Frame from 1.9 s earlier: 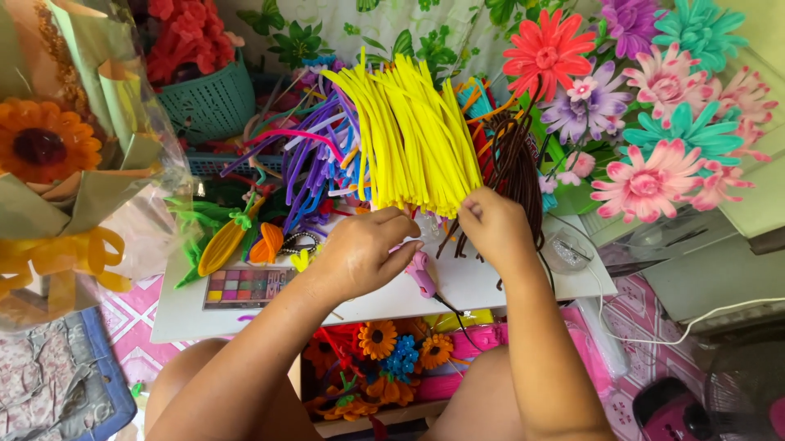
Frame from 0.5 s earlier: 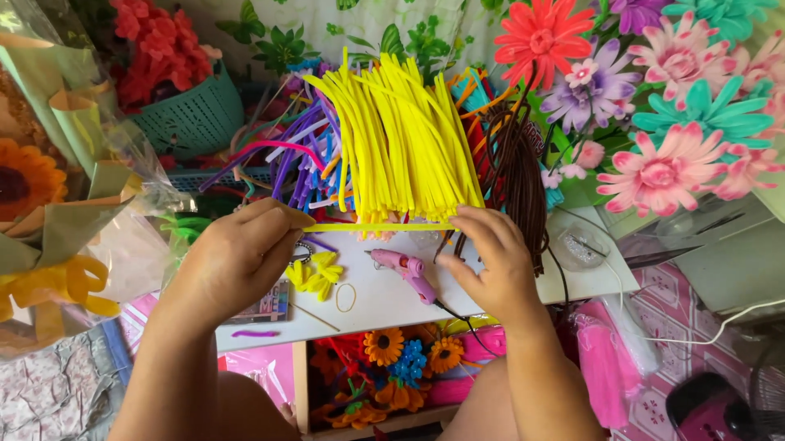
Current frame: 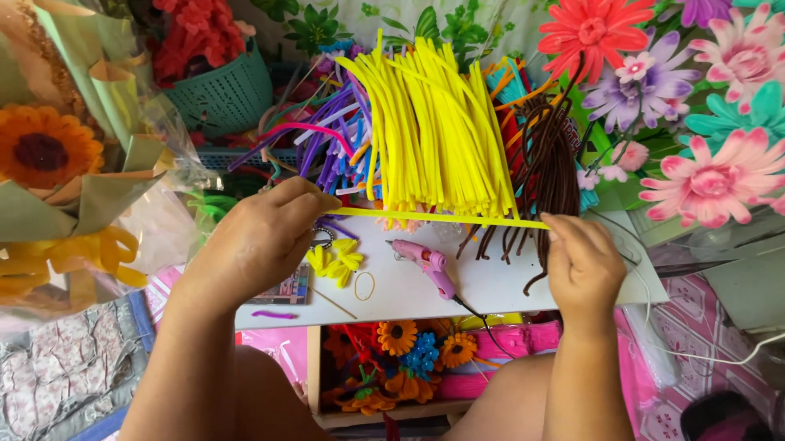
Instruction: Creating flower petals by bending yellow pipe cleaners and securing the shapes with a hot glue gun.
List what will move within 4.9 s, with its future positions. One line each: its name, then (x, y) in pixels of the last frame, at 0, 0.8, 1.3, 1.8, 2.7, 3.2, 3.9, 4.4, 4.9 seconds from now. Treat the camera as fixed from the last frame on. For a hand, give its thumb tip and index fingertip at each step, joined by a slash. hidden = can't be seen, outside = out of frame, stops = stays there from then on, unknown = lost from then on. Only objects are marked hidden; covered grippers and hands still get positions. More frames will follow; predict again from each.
yellow pipe cleaner: (435, 218) (459, 131) (473, 165) (397, 143) (414, 242) (416, 249) (421, 259) (405, 291) (441, 267)
left hand: (310, 228)/(331, 204) (448, 236)/(447, 237) (453, 243)/(453, 243) (450, 244)/(451, 239) (422, 264)/(431, 231) (376, 238)/(392, 214) (364, 225)/(381, 217) (391, 255)/(393, 222) (427, 267)/(419, 288)
right hand: (555, 238)/(547, 216) (470, 243)/(468, 237) (459, 252)/(460, 251) (454, 259)/(453, 257) (465, 285)/(462, 295) (474, 294)/(473, 303) (482, 302)/(474, 302) (484, 299)/(483, 296) (479, 284)/(474, 278)

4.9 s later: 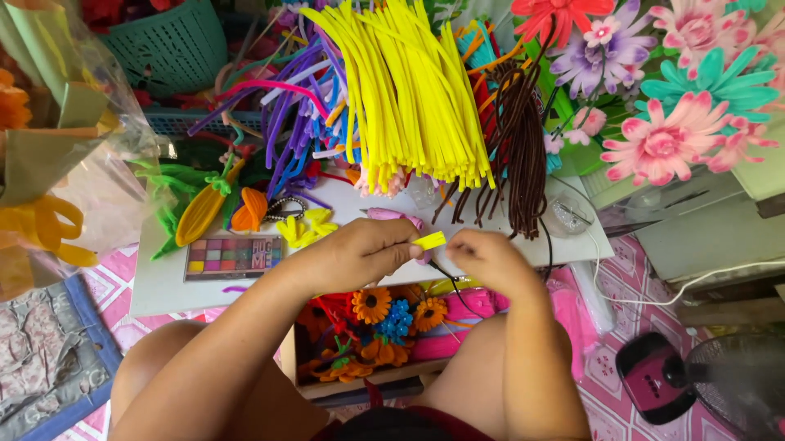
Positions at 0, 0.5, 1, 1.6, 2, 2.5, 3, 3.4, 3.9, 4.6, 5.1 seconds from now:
yellow pipe cleaner: (426, 243) (432, 237) (429, 233) (430, 241) (421, 226) (395, 220) (431, 254) (435, 261) (387, 298) (406, 270) (413, 259)
pink hot glue gun: (395, 218) (421, 222) (506, 260) (507, 263) (483, 244) (417, 221) (401, 221) (401, 221) (401, 221) (401, 221) (411, 223)
left hand: (412, 243)/(404, 264) (425, 240)/(405, 260) (417, 238)/(404, 269) (419, 241)/(401, 268) (408, 232)/(399, 264) (382, 227)/(373, 254) (416, 259)/(402, 285) (415, 270)/(413, 294) (415, 269)/(420, 266) (403, 229)/(402, 227) (405, 233)/(404, 229)
right hand: (456, 257)/(449, 251) (412, 253)/(415, 239) (519, 280)/(491, 247) (520, 279)/(495, 253) (476, 245)/(463, 232) (406, 242)/(417, 227) (444, 257)/(438, 237) (444, 261)/(443, 251) (427, 259)/(424, 244) (408, 260)/(414, 238) (424, 260)/(420, 241)

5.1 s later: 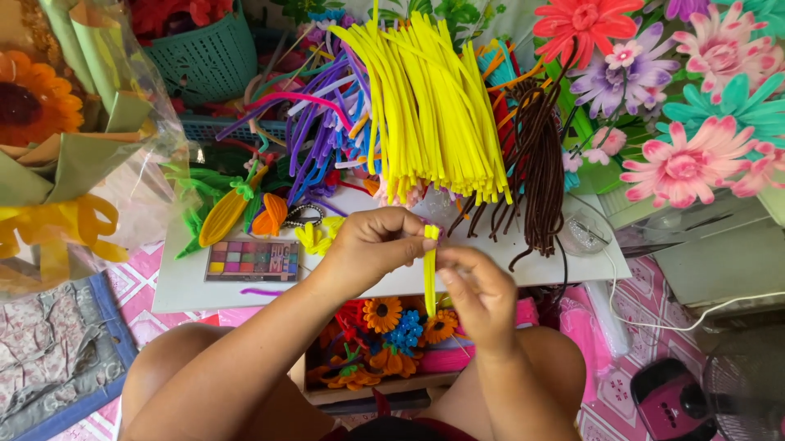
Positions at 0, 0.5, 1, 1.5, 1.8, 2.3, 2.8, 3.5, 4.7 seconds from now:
yellow pipe cleaner: (430, 269) (406, 271) (392, 274) (398, 277) (398, 278) (397, 260) (406, 266) (429, 252) (435, 303)
pink hot glue gun: (432, 234) (433, 236) (513, 267) (491, 266) (492, 266) (428, 243) (438, 240) stops
left hand: (423, 244)/(423, 240) (409, 246)/(408, 245) (405, 245)/(402, 243) (412, 247)/(410, 247) (409, 245)/(408, 245) (393, 221)/(392, 221) (395, 208)/(392, 211) (418, 239)/(421, 238) (439, 287)/(439, 290)
right hand: (441, 271)/(438, 252) (416, 253)/(428, 242) (499, 297)/(492, 266) (474, 301)/(481, 278) (475, 297)/(478, 272) (419, 264)/(429, 246) (420, 315)/(416, 312) (436, 252)/(438, 257) (463, 284)/(454, 267)

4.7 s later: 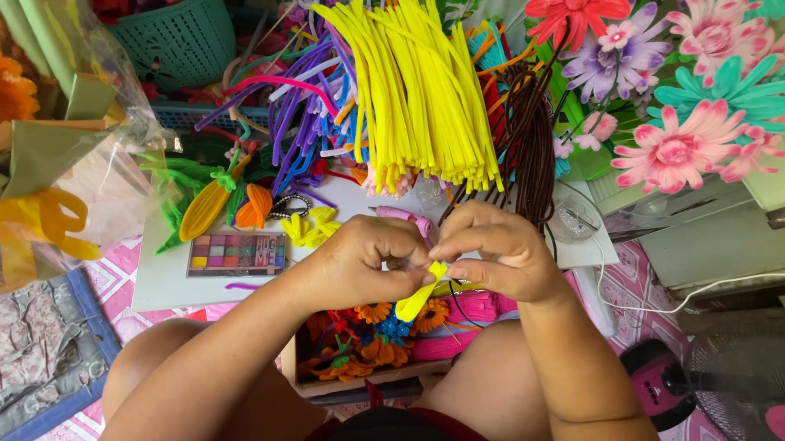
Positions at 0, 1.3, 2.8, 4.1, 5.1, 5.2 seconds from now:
yellow pipe cleaner: (420, 293) (429, 255) (431, 212) (441, 235) (448, 239) (449, 239)
left hand: (424, 277)/(424, 279) (424, 259)/(421, 257) (454, 239)/(453, 214) (451, 250)/(447, 242) stops
right hand: (448, 273)/(439, 255) (436, 251)/(433, 250) (465, 230)/(459, 237) (454, 258)/(451, 263) (455, 266)/(453, 269) (459, 267)/(456, 272)

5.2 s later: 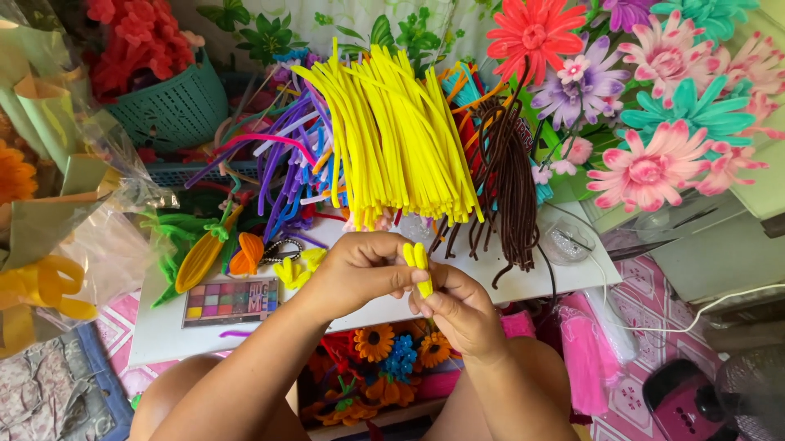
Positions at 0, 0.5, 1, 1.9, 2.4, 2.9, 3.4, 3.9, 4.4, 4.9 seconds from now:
yellow pipe cleaner: (420, 266) (413, 269) (404, 275) (425, 254) (411, 240) (368, 226) (375, 224) (387, 233) (388, 229) (369, 212)
pink hot glue gun: (393, 269) (393, 269) (393, 269) (393, 269) (393, 269) (404, 259) (456, 293) (441, 306) (438, 309) (425, 272)
left hand: (421, 276)/(419, 272) (411, 271)/(411, 261) (396, 265)/(401, 258) (422, 273)/(427, 249) (420, 269)/(421, 266) (376, 255)/(374, 253) (379, 251)/(379, 252) (391, 263)/(393, 255) (390, 260)/(391, 255) (372, 241)/(370, 239)
right hand: (432, 293)/(431, 298) (429, 294)/(425, 299) (422, 296)/(419, 300) (440, 280)/(439, 291) (442, 290)/(441, 303) (411, 282)/(418, 263) (470, 303)/(465, 278) (469, 332)/(464, 299) (469, 333)/(466, 303) (435, 287)/(439, 283)

